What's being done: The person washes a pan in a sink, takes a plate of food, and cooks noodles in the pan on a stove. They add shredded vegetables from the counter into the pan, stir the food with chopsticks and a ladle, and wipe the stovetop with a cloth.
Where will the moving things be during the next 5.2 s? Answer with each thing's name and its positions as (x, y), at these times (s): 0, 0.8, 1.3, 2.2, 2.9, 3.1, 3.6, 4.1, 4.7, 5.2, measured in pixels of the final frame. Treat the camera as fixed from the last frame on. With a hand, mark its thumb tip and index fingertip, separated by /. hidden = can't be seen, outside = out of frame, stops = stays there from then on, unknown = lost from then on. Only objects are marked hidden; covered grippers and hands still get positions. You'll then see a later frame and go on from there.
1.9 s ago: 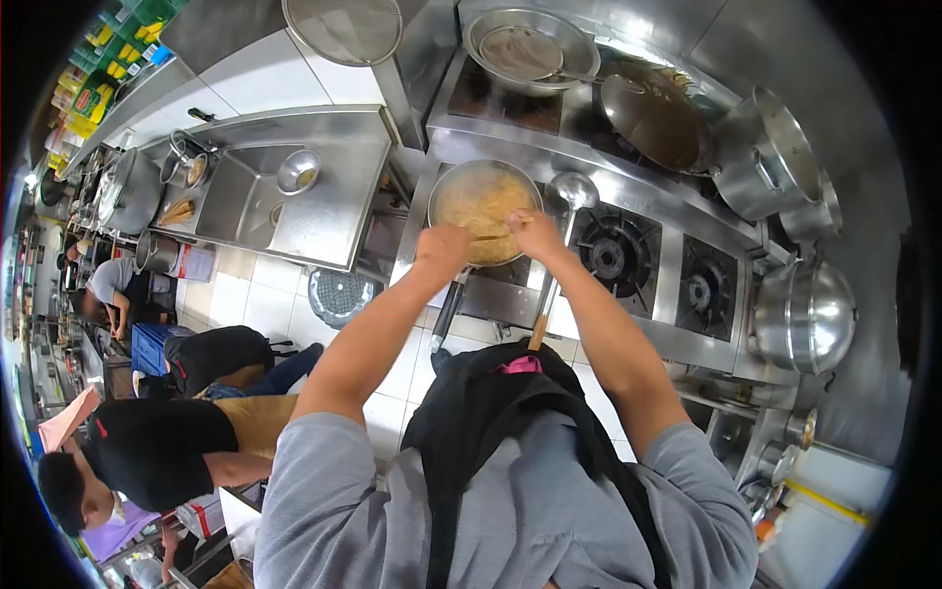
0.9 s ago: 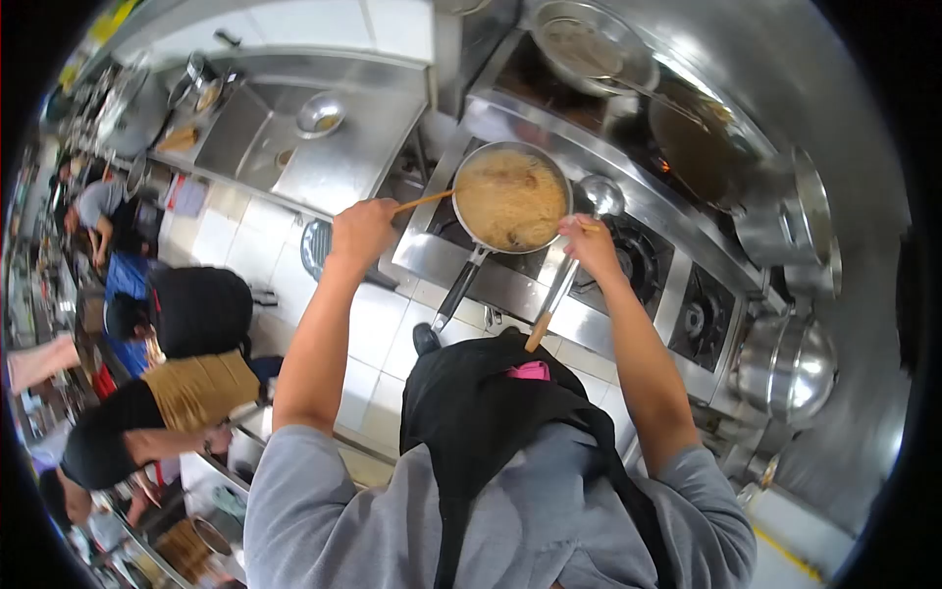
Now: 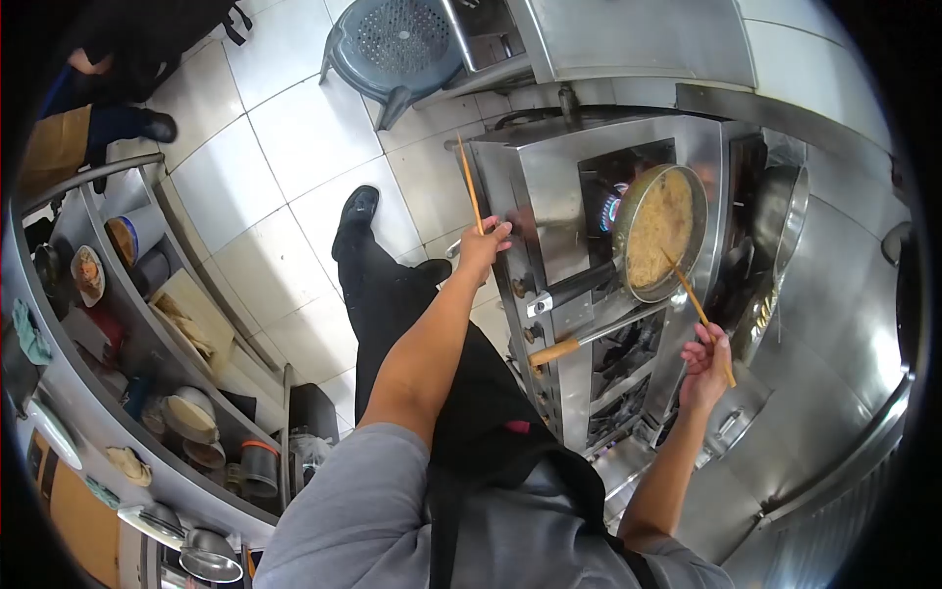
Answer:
wooden chopstick: (471, 188) (438, 204) (687, 244) (703, 269) (708, 274) (689, 269) (721, 245) (690, 273) (707, 263) (673, 292)
wooden chopstick: (698, 312) (724, 334) (718, 304) (724, 345) (719, 341) (709, 338) (709, 340) (710, 317) (711, 352) (716, 330)
left hand: (508, 224)/(497, 218) (434, 256)/(430, 246) (686, 237)/(680, 223) (703, 265)/(694, 251) (714, 268)/(705, 249) (693, 259)/(683, 245) (724, 242)/(711, 230) (694, 256)/(685, 243) (713, 253)/(703, 233) (674, 281)/(663, 271)
right hand: (727, 339)/(712, 325) (734, 326)/(717, 313) (725, 302)/(708, 297) (728, 347)/(717, 342) (724, 349)/(712, 340) (715, 342)/(702, 335) (713, 343)/(705, 339) (713, 327)/(702, 322) (717, 359)/(705, 351) (723, 335)/(712, 325)

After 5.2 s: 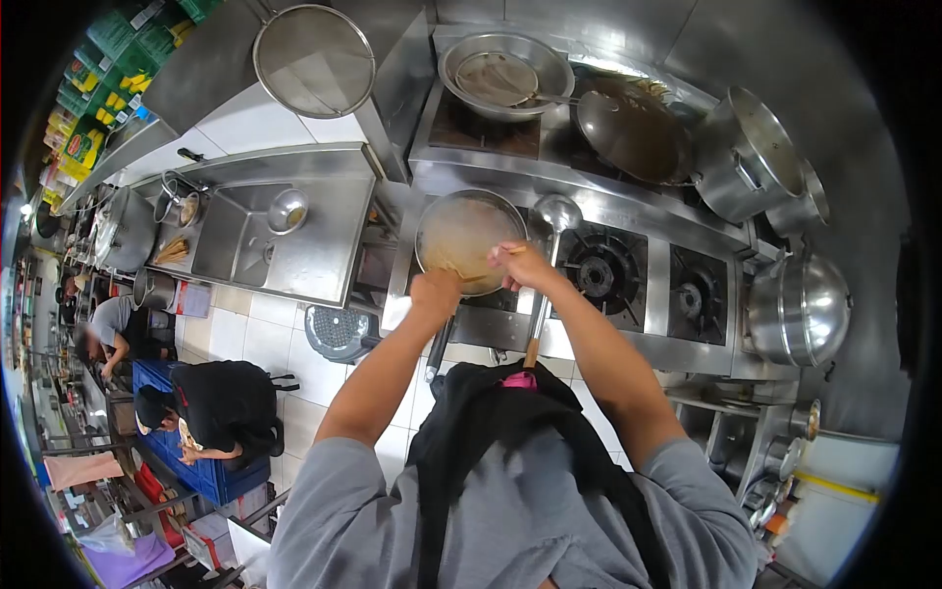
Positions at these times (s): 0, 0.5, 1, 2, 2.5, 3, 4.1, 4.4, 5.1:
wooden chopstick: (468, 280) (425, 276) (445, 258) (408, 268) hidden hidden (435, 264) (420, 270) (422, 252)
wooden chopstick: (496, 255) (515, 259) (510, 255) (520, 254) (502, 259) (498, 253) (493, 253) (519, 258) (520, 257)
left hand: (449, 284)/(445, 288) (415, 275)/(405, 278) (424, 271)/(422, 270) (394, 272)/(392, 277) (416, 276)/(414, 279) (434, 260)/(425, 262) (421, 262)/(415, 268) (409, 269)/(402, 278) (405, 249)/(399, 252)
right hand: (501, 249)/(493, 257) (516, 254)/(515, 262) (521, 253)/(515, 263) (513, 257)/(518, 261) (504, 258)/(506, 270) (495, 248)/(493, 258) (495, 247)/(493, 258) (513, 252)/(514, 263) (529, 255)/(526, 260)

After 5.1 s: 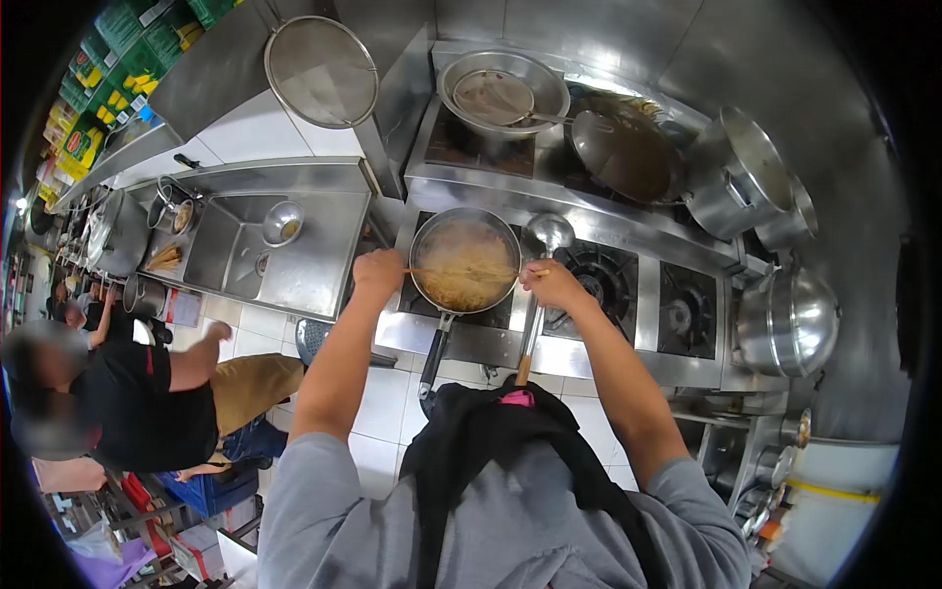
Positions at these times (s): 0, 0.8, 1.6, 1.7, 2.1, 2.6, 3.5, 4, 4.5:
wooden chopstick: (418, 269) (437, 272) (452, 279) (417, 276) (413, 286) (461, 284) (408, 296) (86, 218) (168, 45)
wooden chopstick: (515, 275) (521, 272) (514, 270) (521, 267) (519, 277) (502, 282) (504, 323) (97, 206) (175, 34)
left hand: (401, 266)/(395, 269) (415, 274)/(410, 278) (436, 277)/(432, 280) (402, 275)/(392, 278) (396, 288)/(391, 287) (435, 284)/(428, 282) (401, 334)/(400, 328) (135, 264)/(158, 258) (150, 82)/(153, 75)
right hand: (524, 273)/(521, 279) (529, 273)/(523, 282) (517, 268)/(513, 276) (524, 267)/(521, 272) (519, 281)/(519, 284) (506, 282)/(507, 290) (494, 346)/(503, 339) (480, 393)/(464, 351) (440, 440)/(421, 411)

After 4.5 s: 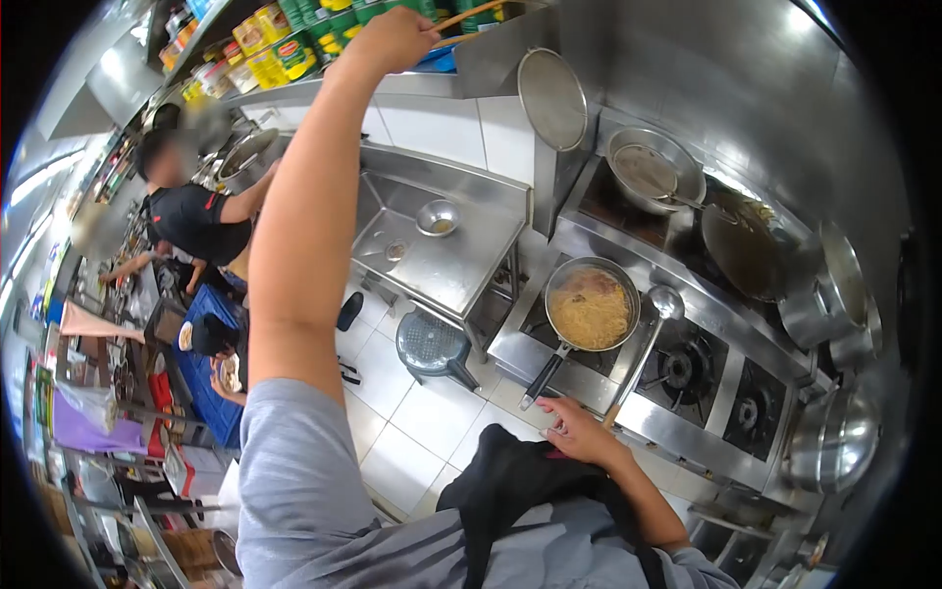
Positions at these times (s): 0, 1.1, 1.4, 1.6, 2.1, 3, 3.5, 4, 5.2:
left hand: (438, 36)/(432, 32) (487, 512)/(483, 499) outside outside unknown
right hand: (549, 433)/(543, 402) (580, 476)/(573, 470) (552, 481)/(553, 474) (499, 510)/(500, 502) (477, 538)/(480, 530) (513, 508)/(518, 508) (520, 504)/(527, 504) (523, 504)/(530, 506) (521, 491)/(523, 489)

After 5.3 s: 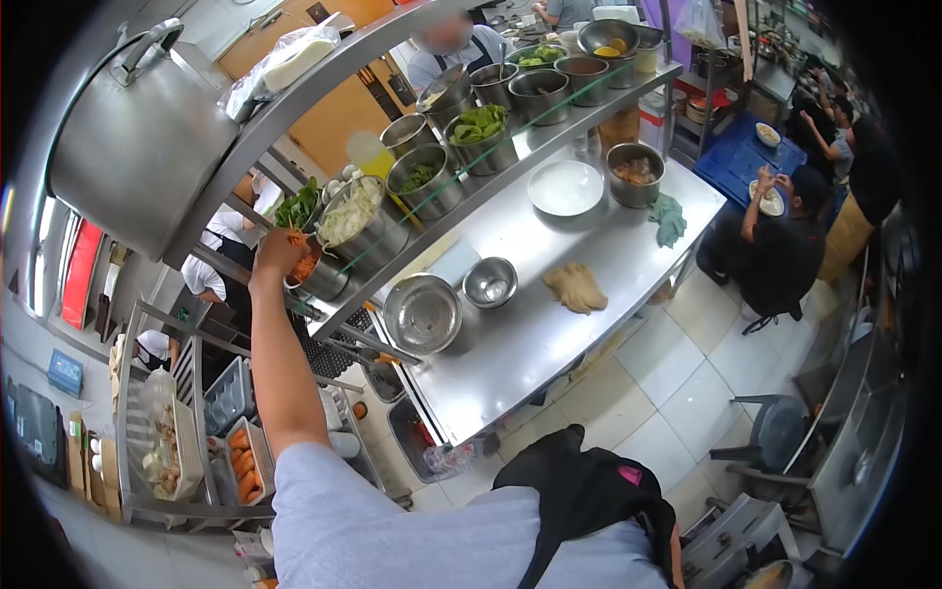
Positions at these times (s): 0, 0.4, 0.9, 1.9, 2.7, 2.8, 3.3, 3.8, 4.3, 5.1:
handful of shredded carrots: (296, 240) (279, 235) (744, 332) (762, 588) hidden hidden hidden hidden hidden hidden
small steel cup of shredded carrots: (315, 269) (315, 269) (315, 269) (315, 269) (315, 269) (313, 261) (303, 267) (306, 224) (541, 242) (520, 230)
left hand: (305, 246)/(297, 239) (285, 223)/(277, 217) (775, 355)/(773, 339) (774, 588)/outside (425, 229)/(419, 229) (322, 261)/(309, 255) (310, 267)/(306, 267) (309, 256)/(307, 250) (550, 252)/(547, 250) (366, 213)/(343, 187)
right hand: (662, 512)/(659, 512) (668, 528)/(666, 527) (642, 556)/(636, 553) (609, 587)/(606, 582) (696, 480)/(691, 482) (693, 461)/(688, 463) (678, 429)/(674, 431) (678, 442)/(673, 445) (679, 487)/(675, 487) (685, 463)/(682, 464)

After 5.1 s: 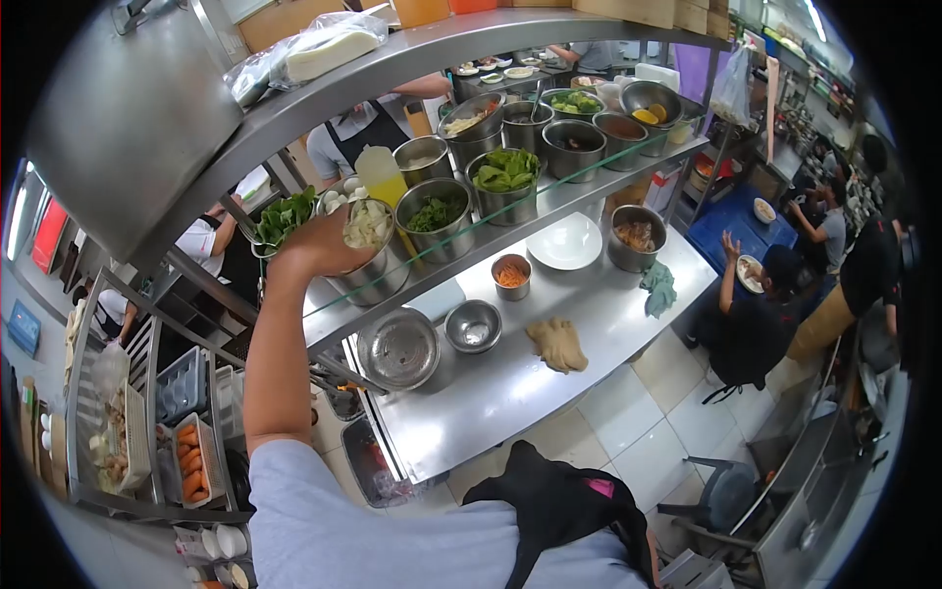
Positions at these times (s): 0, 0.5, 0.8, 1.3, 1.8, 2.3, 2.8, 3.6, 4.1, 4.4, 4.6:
handful of chopped cabbage: hidden hidden (352, 225) (361, 217) (321, 193) (335, 209) (749, 470) outside stops
left hand: (372, 252)/(348, 211) (371, 255)/(359, 216) (368, 244)/(359, 208) (378, 234)/(370, 211) (348, 208)/(346, 193) (360, 178)/(359, 171) (778, 509)/(785, 493) outside outside outside outside
right hand: (638, 521)/(634, 521) (641, 521)/(640, 520) (644, 542)/(642, 543) (633, 549)/(631, 550) (624, 559)/(621, 558) (622, 563)/(619, 562) outside outside outside outside (513, 576)/(503, 570)

